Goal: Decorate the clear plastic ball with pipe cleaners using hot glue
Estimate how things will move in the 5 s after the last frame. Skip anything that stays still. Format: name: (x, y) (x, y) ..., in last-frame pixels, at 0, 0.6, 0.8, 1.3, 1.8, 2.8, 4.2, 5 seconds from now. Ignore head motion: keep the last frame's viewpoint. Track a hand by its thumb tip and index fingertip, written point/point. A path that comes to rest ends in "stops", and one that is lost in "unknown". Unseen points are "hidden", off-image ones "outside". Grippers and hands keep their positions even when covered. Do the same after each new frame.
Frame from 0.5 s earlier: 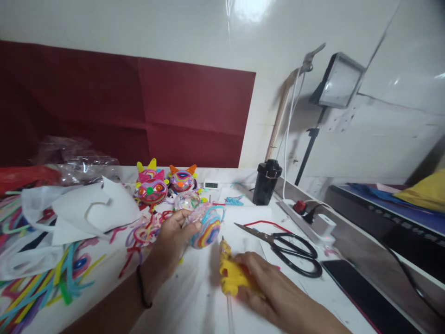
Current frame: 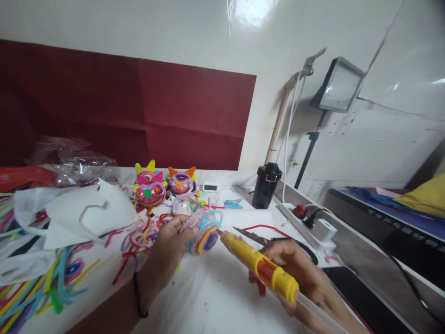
clear plastic ball with coiled pipe cleaners: (202, 232) (209, 240) stops
yellow hot glue gun: (259, 265) (254, 263) (254, 266) (257, 266) (257, 267) (260, 261) (257, 277) (260, 270)
left hand: (202, 228)/(198, 222) (208, 238)/(201, 232) (209, 238)/(202, 231) (211, 239)/(205, 236) (213, 239)/(207, 235) (211, 241)/(205, 236) (212, 243)/(205, 240) (213, 245)/(205, 240)
right hand: (285, 287)/(265, 262) (268, 282)/(258, 256) (275, 288)/(262, 260) (271, 280)/(263, 260) (272, 279)/(267, 261) (277, 279)/(280, 261) (284, 298)/(282, 274) (287, 299)/(286, 269)

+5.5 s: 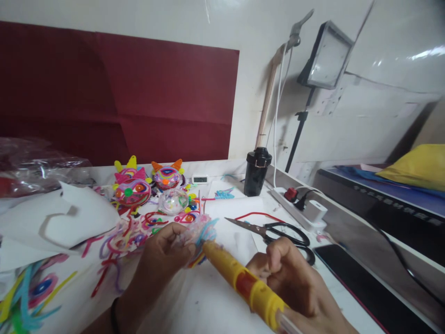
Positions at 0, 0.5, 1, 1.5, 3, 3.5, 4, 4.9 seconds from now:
clear plastic ball with coiled pipe cleaners: (197, 241) (196, 241) (195, 238) (182, 229) (191, 240) (192, 242) (198, 247) (181, 249)
yellow hot glue gun: (243, 282) (247, 270) (256, 265) (212, 302) (217, 309) stops
left hand: (199, 245)/(191, 242) (197, 244)/(188, 240) (191, 239)/(184, 234) (176, 225)/(171, 218) (186, 240)/(178, 231) (182, 240)/(174, 236) (190, 246)/(186, 239) (188, 241)/(189, 235)
right hand: (280, 319)/(275, 277) (280, 301)/(277, 265) (276, 293)/(281, 266) (215, 332)/(220, 304) (201, 229)/(217, 225) (206, 232)/(204, 209) (211, 238)/(211, 229) (188, 241)/(185, 220)

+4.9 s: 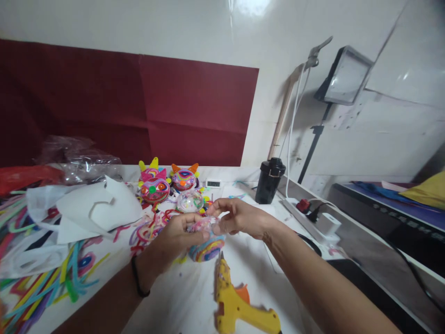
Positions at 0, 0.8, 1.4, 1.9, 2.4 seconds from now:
clear plastic ball with coiled pipe cleaners: (206, 239) (210, 239) (208, 234) (208, 232) (207, 231)
right hand: (213, 234)/(208, 216) (217, 218)/(219, 220) (225, 219)/(220, 217) (228, 213)/(227, 207) (229, 210)/(230, 201)

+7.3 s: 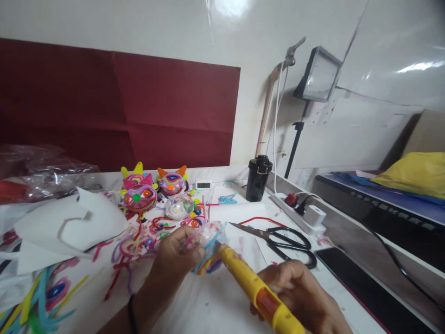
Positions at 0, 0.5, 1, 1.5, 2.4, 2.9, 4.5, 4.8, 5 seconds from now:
clear plastic ball with coiled pipe cleaners: (207, 249) (207, 249) (207, 248) (206, 247) (208, 247) (208, 247) (207, 244) (201, 236) (202, 237)
yellow hot glue gun: hidden (264, 295) (267, 284) (265, 288) (269, 268) (270, 264) hidden hidden (228, 301)
left hand: (206, 250)/(200, 246) (205, 250)/(199, 248) (204, 250)/(198, 249) (205, 251)/(200, 250) (206, 252)/(199, 251) (204, 250)/(200, 248) (199, 241)/(193, 236) (193, 235)/(188, 227) (193, 236)/(189, 227)

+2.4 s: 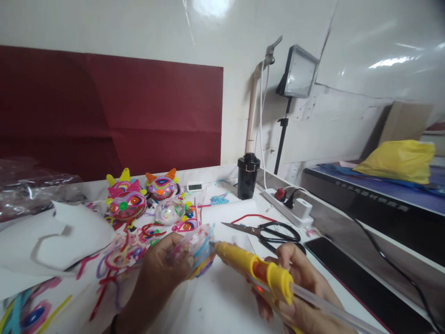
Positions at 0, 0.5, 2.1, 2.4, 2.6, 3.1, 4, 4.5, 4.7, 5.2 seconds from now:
clear plastic ball with coiled pipe cleaners: (196, 252) (197, 253) (195, 250) (188, 242) (189, 243) (198, 254) stops
yellow hot glue gun: (254, 269) (256, 265) hidden hidden (220, 306) (225, 318) stops
left hand: (194, 258)/(188, 257) (193, 256)/(188, 254) (186, 248)/(181, 243) (179, 242)/(174, 234) (179, 243)/(175, 234) (187, 253)/(183, 245) (191, 254)/(186, 245) (189, 253)/(185, 245) (187, 253)/(182, 246) (185, 253)/(180, 239)

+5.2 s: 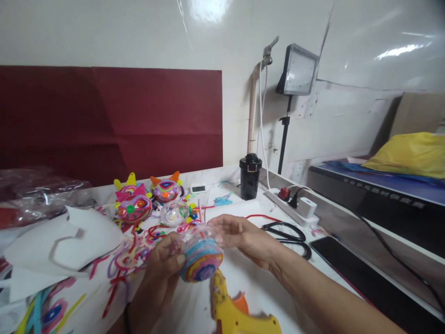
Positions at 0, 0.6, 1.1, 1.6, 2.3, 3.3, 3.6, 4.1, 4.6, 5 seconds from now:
clear plastic ball with coiled pipe cleaners: (201, 254) (207, 257) (206, 269) (200, 268) (200, 263) (201, 261) (199, 259) (203, 258) (210, 270) (214, 267)
left hand: (189, 253)/(184, 240) (190, 253)/(194, 242) (207, 260)/(205, 257) (203, 261)/(204, 253) (198, 263)/(193, 264) (196, 263)/(192, 265) (195, 264)/(191, 265) (200, 261)/(190, 262) (205, 279)/(197, 274) (207, 282)/(199, 273)
right hand: (214, 245)/(212, 228) (220, 243)/(217, 238) (206, 263)/(205, 251) (206, 255)/(204, 239) (218, 258)/(208, 258) (220, 257)/(214, 263) (218, 257)/(213, 264) (216, 254)/(215, 235) (222, 272)/(212, 238) (224, 272)/(218, 240)

